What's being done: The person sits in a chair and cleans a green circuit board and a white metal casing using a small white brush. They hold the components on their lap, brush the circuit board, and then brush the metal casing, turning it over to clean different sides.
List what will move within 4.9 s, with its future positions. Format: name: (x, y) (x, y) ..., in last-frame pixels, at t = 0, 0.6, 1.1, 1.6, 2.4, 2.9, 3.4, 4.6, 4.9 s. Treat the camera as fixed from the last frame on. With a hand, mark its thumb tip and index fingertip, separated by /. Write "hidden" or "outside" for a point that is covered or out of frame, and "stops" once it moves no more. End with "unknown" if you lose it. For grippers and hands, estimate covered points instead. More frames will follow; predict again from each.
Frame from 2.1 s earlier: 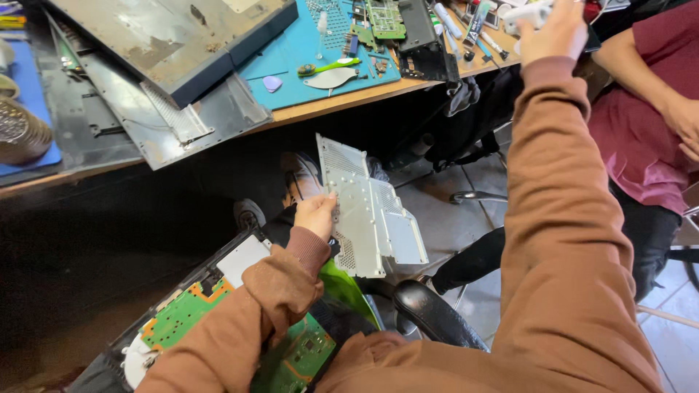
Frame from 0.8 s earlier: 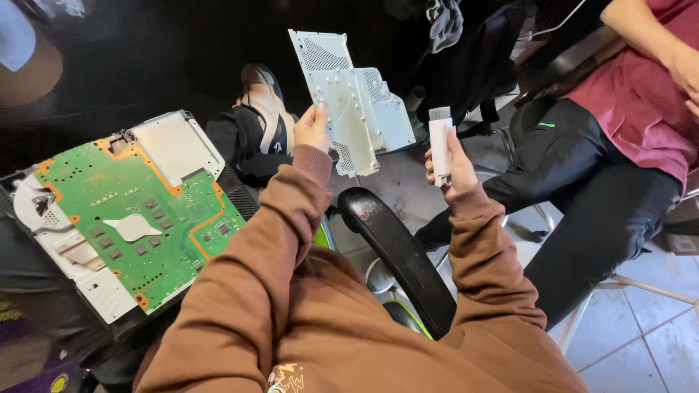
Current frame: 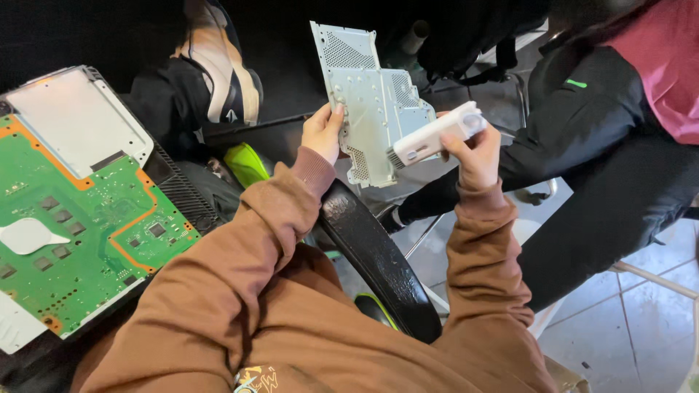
perforated metal shield plate: (368, 106) (387, 146) (393, 140) (392, 136) (391, 134) (385, 135) (374, 111) (374, 117) (374, 121)
small white cleaning brush: (435, 135) (406, 104) (405, 83) (406, 38) (418, 59) (408, 81) (392, 136) (390, 168) (400, 170)
left hand: (344, 107)/(342, 99) (354, 119)/(351, 96) (362, 127)/(360, 99) (362, 127)/(362, 100) (357, 126)/(355, 99) (351, 122)/(347, 98) (349, 119)/(344, 99) stops
right hand: (441, 138)/(447, 121) (397, 104)/(400, 84) (405, 92)/(407, 74) (399, 48)/(403, 33) (419, 54)/(421, 40) (395, 96)/(396, 73) (381, 135)/(384, 107) (383, 172)/(382, 149) (393, 176)/(391, 153)

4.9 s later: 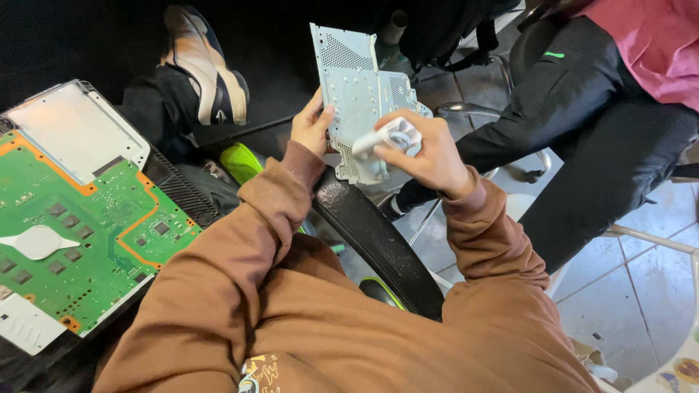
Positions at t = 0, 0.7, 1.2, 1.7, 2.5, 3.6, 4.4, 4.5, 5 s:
perforated metal shield plate: (360, 104) (363, 111) (363, 109) (368, 123) (368, 127) (387, 150) (388, 144) stops
small white cleaning brush: (386, 140) (398, 151) (384, 147) (415, 112) (401, 123) (392, 96) (418, 43) (423, 36) (438, 60)
left hand: (334, 105)/(326, 83) (335, 109)/(326, 86) (336, 109)/(328, 87) (336, 109)/(331, 88) (340, 112)/(337, 90) (352, 117)/(358, 95) stops
right hand: (379, 147)/(376, 124) (387, 164)/(384, 143) (376, 167)/(374, 143) (404, 126)/(406, 104) (391, 121)/(391, 99) (387, 103)/(388, 84) (413, 45)/(417, 29) (411, 49)/(415, 32) (427, 73)/(430, 58)

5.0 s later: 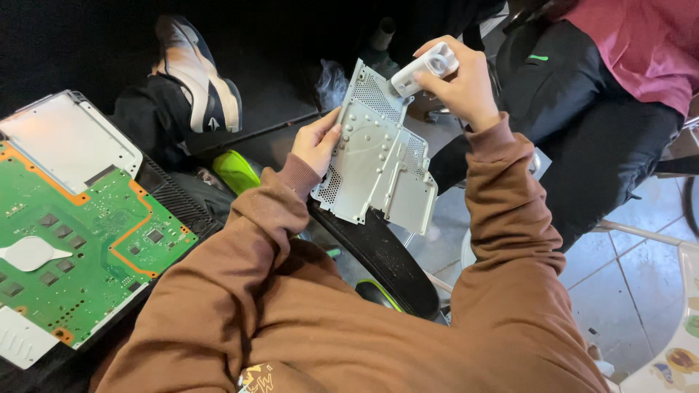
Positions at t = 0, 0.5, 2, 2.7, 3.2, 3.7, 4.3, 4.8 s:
perforated metal shield plate: (376, 147) (369, 161) (372, 145) (369, 148) (366, 148) (374, 157) stops
small white cleaning brush: (422, 71) (409, 137) (350, 190) (361, 188) (383, 157) (423, 150) (448, 168) (441, 170)
right hand: (412, 83)/(414, 69) (400, 135)/(400, 112) (349, 218)/(337, 197) (357, 194)/(350, 175) (374, 147)/(376, 131) (422, 155)/(421, 141) (438, 174)/(438, 161) (433, 187)/(432, 170)

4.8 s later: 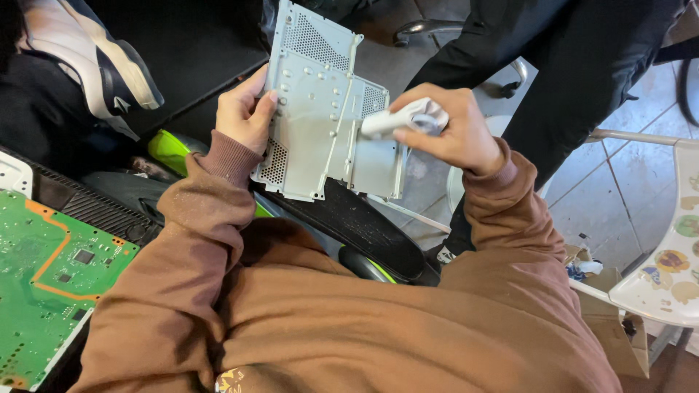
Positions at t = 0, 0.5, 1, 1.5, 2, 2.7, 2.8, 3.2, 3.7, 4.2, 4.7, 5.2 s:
perforated metal shield plate: (328, 109) (325, 105) (320, 109) (321, 100) (317, 98) (321, 94) (323, 87) (325, 134) (327, 116) stops
small white cleaning brush: (402, 120) (382, 163) (363, 171) (344, 146) (341, 155) (310, 151) (298, 140) (320, 100) (322, 32) outside (306, 53) (335, 1)
right hand: (395, 143)/(391, 122) (379, 180)/(373, 161) (351, 169)/(340, 153) (333, 170)/(320, 154) (325, 159)/(321, 144) (302, 158)/(290, 137) (297, 159)/(287, 138) (310, 111)/(309, 89) (315, 31)/(316, 7) (319, 4)/outside (295, 45)/(297, 22) (326, 14)/outside

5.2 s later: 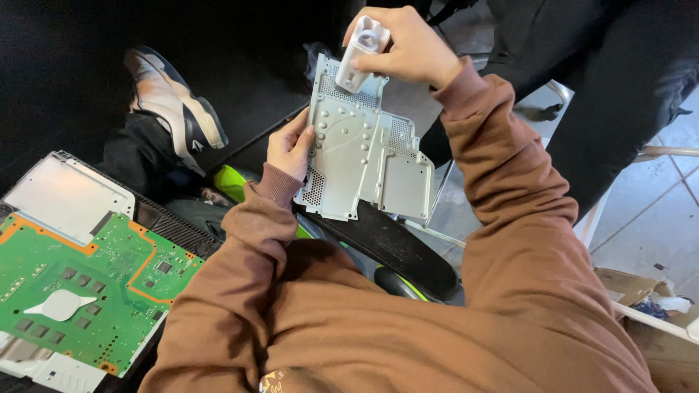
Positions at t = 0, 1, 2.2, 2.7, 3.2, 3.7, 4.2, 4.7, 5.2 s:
small white cleaning brush: (362, 53) (384, 61) (349, 113) (345, 82) (344, 41) (355, 54) (382, 73) (404, 50) (425, 121)
left hand: (312, 128)/(314, 105) (310, 128)/(311, 105) (315, 125)/(316, 106) (315, 125)/(317, 105) (312, 128)/(313, 106) (319, 132)/(315, 108) stops
right hand: (355, 64)/(353, 50) (370, 77)/(371, 63) (333, 143)/(337, 107) (331, 112)/(338, 82) (328, 52)/(343, 32) (338, 56)/(357, 35) (368, 70)/(381, 53) (378, 70)/(397, 53) (407, 136)/(413, 117)

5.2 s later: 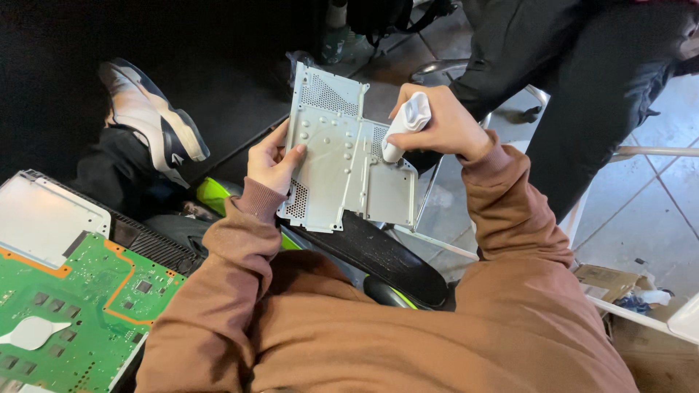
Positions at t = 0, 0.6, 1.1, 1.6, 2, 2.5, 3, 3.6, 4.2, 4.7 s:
perforated metal shield plate: (343, 153) (339, 151) (335, 153) (342, 151) (339, 147) (339, 145) (338, 144) (332, 147) (328, 139) (336, 143)
small white cleaning brush: (405, 127) (400, 160) (423, 162) (445, 158) (426, 182) (409, 169) (397, 150) (344, 136) (321, 159) (312, 218)
right hand: (388, 142)/(394, 123) (386, 167)/(390, 147) (408, 174)/(417, 155) (423, 165)/(437, 148) (409, 192)/(417, 170) (390, 190)/(400, 164) (380, 160)/(391, 140) (328, 155)/(338, 130) (303, 188)/(315, 157) (298, 231)/(304, 193)

